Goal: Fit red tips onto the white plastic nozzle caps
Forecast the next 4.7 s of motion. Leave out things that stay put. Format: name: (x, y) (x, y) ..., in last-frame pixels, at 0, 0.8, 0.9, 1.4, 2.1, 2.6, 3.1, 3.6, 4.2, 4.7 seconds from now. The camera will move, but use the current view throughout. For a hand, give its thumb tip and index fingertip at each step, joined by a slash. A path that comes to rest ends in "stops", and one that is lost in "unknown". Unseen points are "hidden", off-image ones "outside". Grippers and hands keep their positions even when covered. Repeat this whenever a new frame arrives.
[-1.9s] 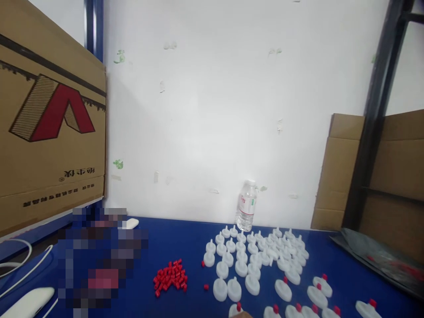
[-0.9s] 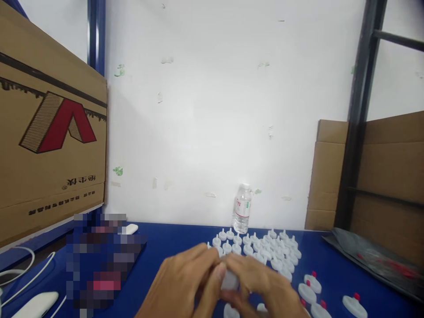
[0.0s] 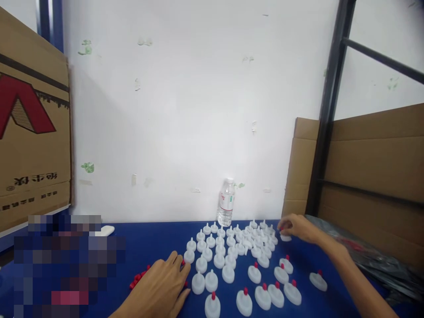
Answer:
white plastic nozzle cap: (286, 236) (283, 248) stops
white plastic nozzle cap: hidden (270, 222) (263, 216) (207, 253) (204, 262) (201, 268) (279, 227) (277, 231) (272, 237) (272, 237)
white plastic nozzle cap: hidden hidden hidden hidden hidden hidden hidden hidden (260, 215) (215, 251)
small red tip: (268, 214) (284, 241) stops
small red tip: (187, 284) (190, 273) (190, 272) (192, 263) hidden hidden hidden hidden hidden (273, 231)
small red tip: (184, 262) (184, 262) (184, 262) (184, 262) (184, 262) (184, 262) (184, 262) (184, 261) (188, 253) hidden
left hand: (185, 284)/(185, 273) (178, 275)/(185, 272) (181, 270)/(185, 270) (189, 267)/(193, 270) (190, 267)/(196, 273) (191, 263)/(195, 268) (182, 262)/(183, 262) (183, 262)/(184, 265) (187, 255)/(192, 255) (198, 268)/(210, 258)
right hand: (281, 232)/(279, 230) (268, 218)/(265, 219) (264, 215)/(257, 213) (211, 258)/(198, 238) (216, 270)/(189, 257) (216, 260)/(193, 251) (272, 219)/(274, 226) (270, 220)/(270, 226) (258, 212)/(256, 211) (218, 257)/(208, 235)

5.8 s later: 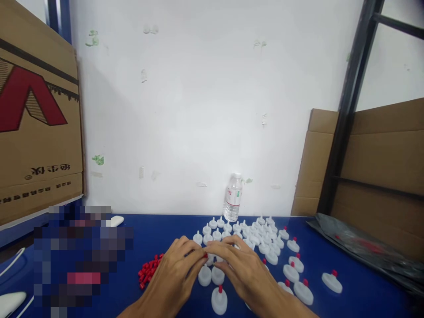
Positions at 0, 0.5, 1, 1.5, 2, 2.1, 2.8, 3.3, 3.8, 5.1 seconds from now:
white plastic nozzle cap: (215, 257) (213, 267) (280, 203) (285, 233) (284, 233) stops
white plastic nozzle cap: hidden hidden hidden hidden hidden hidden (270, 218) (226, 248) (222, 260) (245, 237)
small red tip: hidden hidden (274, 199) (286, 225) hidden hidden hidden (282, 229) stops
small red tip: hidden hidden hidden hidden hidden hidden (185, 245) hidden hidden (227, 224)
left hand: (203, 258)/(209, 262) (204, 261)/(208, 276) (195, 250)/(200, 255) (187, 247)/(191, 252) (172, 255)/(170, 261) (175, 262)/(172, 266) (185, 247)/(186, 253) (200, 257)/(212, 252) (203, 263)/(217, 258) (196, 257)/(199, 262)
right hand: (219, 262)/(203, 247) (217, 272)/(203, 261) (273, 202)/(274, 202) (287, 221)/(291, 224) (268, 217)/(267, 227) (267, 217)/(267, 227) (266, 212)/(266, 217) (228, 257)/(220, 240) (223, 269)/(215, 254) (242, 233)/(231, 222)

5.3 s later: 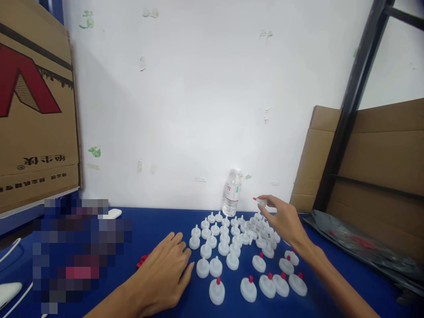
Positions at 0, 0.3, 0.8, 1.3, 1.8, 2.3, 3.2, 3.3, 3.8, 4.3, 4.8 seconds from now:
white plastic nozzle cap: (265, 207) (277, 207) (272, 217) hidden hidden hidden (270, 225) stops
white plastic nozzle cap: hidden hidden hidden hidden hidden (250, 213) (218, 251) (217, 252) (216, 262) (252, 224) (301, 219)
small red tip: (255, 199) (269, 202) (270, 212) hidden hidden hidden (272, 219) stops
small red tip: hidden hidden hidden hidden hidden (198, 244) hidden hidden hidden (238, 213) (296, 215)
left hand: (190, 262)/(187, 267) (189, 268)/(186, 279) (189, 251)/(184, 265) (192, 251)/(188, 265) (192, 246)/(200, 245) (195, 246)/(203, 240) (201, 255)/(213, 249) (201, 255)/(212, 249) (202, 259)/(203, 275) (187, 241)/(195, 239) (178, 240)/(180, 244)
right hand: (261, 206)/(258, 200) (275, 208)/(270, 202) (273, 213)/(273, 214) (270, 214)/(269, 215) (263, 212)/(266, 219) (247, 214)/(245, 210) (220, 263)/(213, 232) (220, 265)/(211, 235) (222, 266)/(210, 251) (242, 222)/(235, 214) (298, 217)/(298, 218)

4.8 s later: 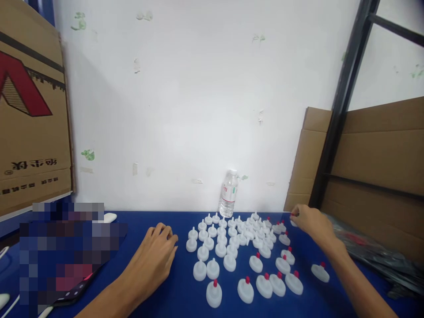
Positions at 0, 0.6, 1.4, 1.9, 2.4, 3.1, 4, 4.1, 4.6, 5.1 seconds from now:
white plastic nozzle cap: (296, 218) (296, 245) stops
white plastic nozzle cap: hidden hidden (258, 214) (218, 254) (217, 267) (213, 268) (239, 233) (249, 224) (268, 210) (274, 233)
small red tip: (291, 214) hidden hidden (298, 238) stops
small red tip: hidden hidden hidden hidden hidden hidden (223, 225) (234, 215) (260, 204) (271, 225)
left hand: (174, 243)/(177, 247) (157, 238)/(162, 245) (171, 239)/(173, 247) (199, 260)/(208, 257) (203, 269)/(213, 269) (203, 270)/(204, 289) (178, 258)/(166, 274) (171, 264)/(159, 279) (167, 287)/(164, 301) (185, 266)/(186, 276)
right hand: (293, 216)/(293, 217) (268, 219)/(270, 225) (258, 212)/(253, 206) (214, 270)/(211, 249) (211, 283)/(209, 259) (213, 288)/(209, 275) (234, 230)/(226, 222) (242, 220)/(237, 212) (264, 208)/(261, 205) (274, 229)/(274, 228)

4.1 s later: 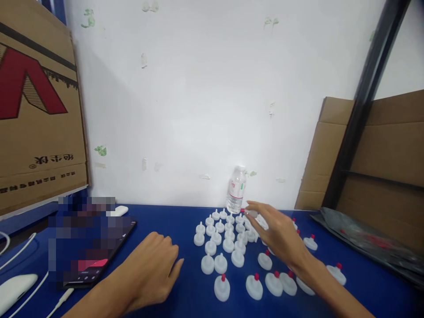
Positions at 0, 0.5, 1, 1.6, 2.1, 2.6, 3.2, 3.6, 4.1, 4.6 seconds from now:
white plastic nozzle cap: (258, 220) (278, 207) (284, 230) hidden hidden (281, 234) stops
white plastic nozzle cap: hidden hidden hidden (273, 223) (258, 209) (220, 259) (218, 264) (247, 234) (282, 223) (287, 243)
small red tip: (242, 210) (269, 201) (280, 222) hidden hidden (282, 227) stops
small red tip: hidden hidden hidden hidden (203, 249) (205, 254) (208, 262) (231, 226) (278, 213) (280, 219)
left hand: (179, 256)/(168, 270) (175, 278)/(172, 291) (193, 259)/(194, 268) (187, 257)/(200, 264) (198, 250)/(208, 249) (204, 257)/(215, 258) (206, 262)/(206, 281) (190, 241)/(197, 247) (174, 246)/(169, 254) (172, 246)/(170, 257)
right hand: (250, 216)/(245, 208) (274, 204)/(270, 201) (283, 226)/(283, 225) (269, 217)/(270, 220) (254, 214)/(252, 203) (222, 269)/(213, 252) (222, 279)/(221, 271) (241, 231)/(232, 225) (279, 215)/(279, 217) (290, 236)/(284, 235)

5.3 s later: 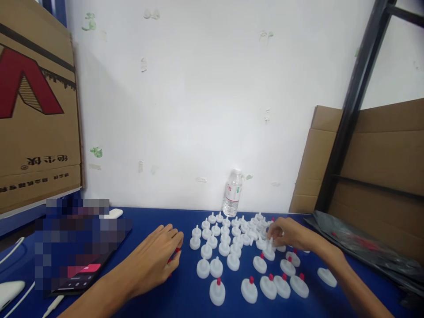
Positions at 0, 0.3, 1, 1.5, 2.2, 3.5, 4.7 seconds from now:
white plastic nozzle cap: (270, 243) (269, 220) (219, 263) (215, 267) (248, 237) hidden (267, 243)
white plastic nozzle cap: hidden hidden hidden hidden hidden (264, 229) (218, 264)
small red tip: (178, 251) (186, 250) hidden hidden (233, 230) hidden (269, 236)
left hand: (176, 250)/(177, 256) (184, 254)/(185, 258) (204, 263)/(214, 263) (206, 264)/(211, 273) (189, 252)/(178, 271) (183, 261)/(178, 271) (203, 266)/(207, 264)
right hand: (277, 244)/(270, 242) (267, 218)/(265, 221) (215, 283)/(208, 245) (215, 276)/(205, 250) (240, 235)/(233, 227) (262, 222)/(268, 232) (218, 278)/(208, 243)

